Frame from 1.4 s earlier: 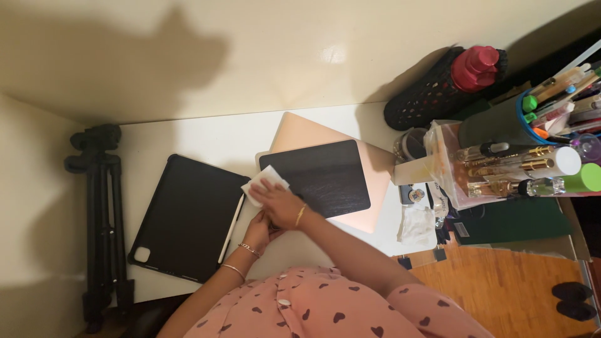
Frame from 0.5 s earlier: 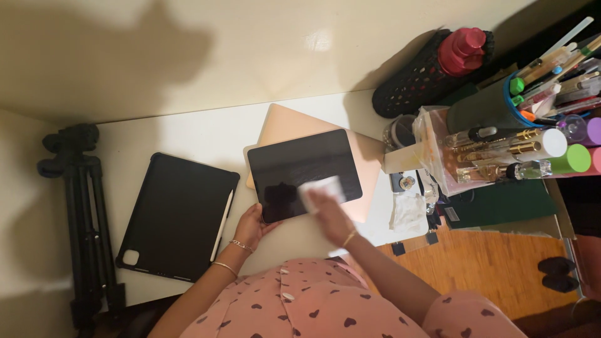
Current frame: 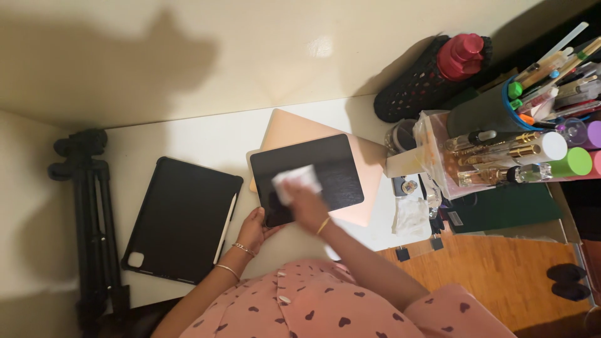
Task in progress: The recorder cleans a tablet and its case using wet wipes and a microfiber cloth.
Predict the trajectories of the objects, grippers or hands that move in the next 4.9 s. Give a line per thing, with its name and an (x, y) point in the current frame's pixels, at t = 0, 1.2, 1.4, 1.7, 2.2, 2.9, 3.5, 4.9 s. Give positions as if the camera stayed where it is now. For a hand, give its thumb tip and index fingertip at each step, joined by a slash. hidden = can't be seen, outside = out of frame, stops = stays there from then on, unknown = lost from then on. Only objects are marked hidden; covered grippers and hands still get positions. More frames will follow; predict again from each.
pink tablet with black screen: (307, 179) (298, 185) (300, 184) (308, 175) (280, 193) (297, 171) (290, 157) (286, 136)
white wet wipe: (296, 183) (363, 180) (360, 180) (351, 185) (323, 201) (312, 133) (258, 175) (302, 159)
left hand: (261, 208)/(272, 209) (274, 209)/(271, 209) (276, 209)/(277, 206) (271, 207)/(274, 197) (219, 141)/(253, 139) (227, 137)/(275, 120) (209, 146)/(246, 133) (184, 134)/(224, 91)
right hand: (301, 203)/(288, 181) (356, 192)/(360, 177) (364, 183)/(357, 180) (377, 177)/(359, 172) (330, 229)/(305, 221) (300, 154)/(308, 117) (254, 207)/(253, 165) (286, 199)/(307, 145)

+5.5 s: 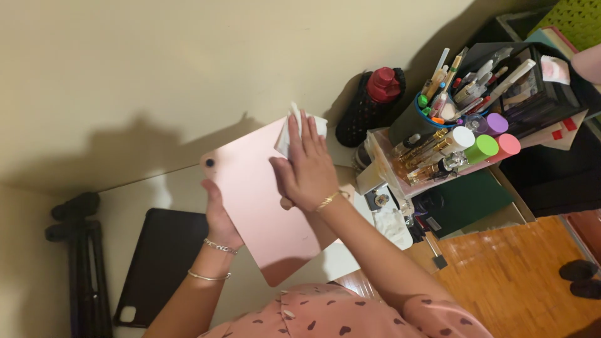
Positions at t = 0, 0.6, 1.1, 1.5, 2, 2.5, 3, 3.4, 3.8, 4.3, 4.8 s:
pink tablet with black screen: (272, 197) (296, 215) (292, 220) (283, 223) (269, 206) (242, 169) (231, 147) (185, 125) (151, 127) (219, 142) (243, 140)
white wet wipe: (302, 131) (253, 166) (266, 160) (336, 155) (306, 123) (322, 167) (346, 165) (283, 196) (273, 200) (332, 164) (349, 136)
left hand: (202, 181)/(247, 159) (246, 190)/(271, 176) (262, 211)/(284, 198) (241, 212)/(265, 205) (223, 206)/(243, 170) (191, 181)/(197, 145) (177, 172)/(187, 136) (128, 179)/(149, 143) (171, 225)/(188, 185) (132, 251)/(176, 174) (189, 184)/(205, 169)
right hand: (262, 177)/(272, 132) (246, 207)/(232, 163) (282, 172)/(260, 147) (344, 150)/(330, 148) (312, 107)/(305, 100) (322, 155)/(315, 154) (356, 155)/(343, 148) (301, 184)/(285, 180) (278, 193)/(262, 195) (335, 153)/(325, 153) (362, 130)/(348, 126)

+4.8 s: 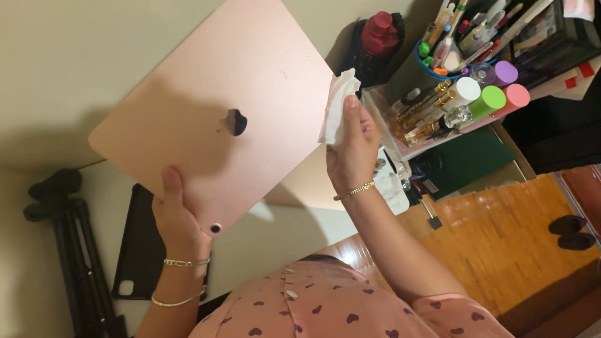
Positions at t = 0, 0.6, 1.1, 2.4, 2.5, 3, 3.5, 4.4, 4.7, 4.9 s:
pink tablet with black screen: (221, 117) (219, 106) (250, 134) (146, 176) (136, 186) (13, 261) (29, 278) (258, 203) (306, 214) (344, 206)
white wet wipe: (338, 106) (305, 153) (330, 120) (300, 197) (282, 210) (188, 194) (260, 192) (380, 188) (404, 188) (404, 188)
left hand: (163, 170)/(183, 153) (184, 172)/(195, 160) (207, 183)/(221, 173) (84, 250)/(111, 224) (77, 263)/(105, 233) outside outside/(34, 328) (197, 221)/(217, 215) (250, 201)/(260, 202) (289, 189)/(302, 192)
right hand: (352, 99)/(336, 94) (317, 145)/(308, 151) (303, 175)/(294, 146) (303, 230)/(294, 203) (293, 242)/(277, 218) (199, 228)/(186, 199) (181, 218)/(174, 208) (374, 197)/(376, 183) (369, 233)/(357, 221) (406, 236)/(393, 220)

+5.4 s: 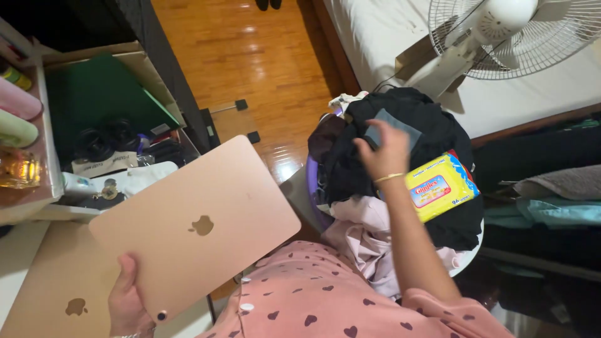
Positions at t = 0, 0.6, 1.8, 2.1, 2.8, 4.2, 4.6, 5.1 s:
pink tablet with black screen: (197, 225) (245, 190) (155, 185) (162, 189) (222, 186) (157, 199) (114, 211) (102, 181)
gray microfiber cloth: (394, 131) (398, 120) (223, 152) (230, 121) (136, 198) (68, 245) (196, 112) (200, 166)
left hand: (125, 259)/(160, 240) (164, 219)/(204, 197) (74, 266)/(134, 211) (91, 263)/(147, 216) (189, 240)/(185, 223) (141, 256)/(124, 243) (83, 273)/(71, 256) (105, 263)/(85, 240)
right hand: (351, 148)/(367, 125) (388, 144)/(398, 125) (221, 211)/(186, 162) (203, 189)/(182, 146) (163, 242)/(90, 217) (116, 279)/(19, 253) (180, 129)/(179, 125) (169, 144)/(162, 145)

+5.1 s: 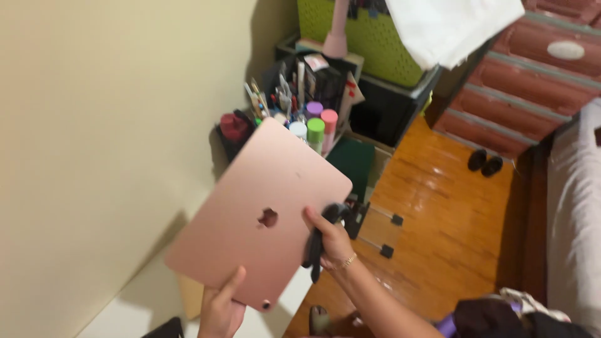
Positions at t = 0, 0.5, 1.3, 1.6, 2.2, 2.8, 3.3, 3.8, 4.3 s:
pink tablet with black screen: (261, 214) (265, 249) (268, 254) (265, 256) (196, 239) (162, 281) (176, 272) (200, 259) (182, 247)
gray microfiber cloth: (324, 235) (316, 203) (282, 182) (292, 189) (300, 263) (248, 298) (241, 313) (301, 226) (261, 320)
left hand: (232, 272)/(227, 248) (239, 256)/(235, 235) (248, 263)/(239, 240) (243, 264)/(233, 240) (171, 264)/(159, 241) (130, 311)/(168, 256) (99, 326)/(137, 268) (119, 298)/(152, 256) (117, 290)/(137, 247)
right hand: (315, 209)/(305, 207) (298, 201)/(305, 198) (243, 226)/(238, 186) (262, 227)/(257, 186) (290, 268)/(283, 264) (263, 313)/(239, 285) outside/(225, 305) (290, 221)/(281, 207) (251, 300)/(244, 293)

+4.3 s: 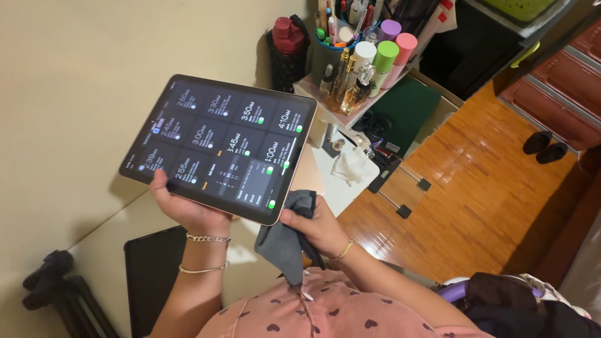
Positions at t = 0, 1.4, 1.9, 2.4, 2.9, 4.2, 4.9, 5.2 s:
pink tablet with black screen: (221, 147) (225, 159) (239, 169) (255, 178) (243, 187) (209, 162) (261, 209) (240, 210)
gray microfiber cloth: (286, 235) (267, 179) (255, 175) (231, 161) (258, 183) (277, 185) (294, 124) (307, 192)
left hand: (157, 171)/(177, 135) (152, 190)/(197, 152) (166, 185)/(221, 156) (183, 186)/(230, 164) (171, 199)/(217, 170) (123, 188)/(179, 146) (178, 202)/(232, 179) (158, 209)/(197, 186)
right hand: (281, 215)/(274, 207) (283, 223)/(241, 192) (254, 200)/(229, 168) (233, 210)/(194, 173) (274, 217)/(230, 196) (275, 242)/(242, 209) (285, 130)/(283, 100) (296, 180)/(295, 191)

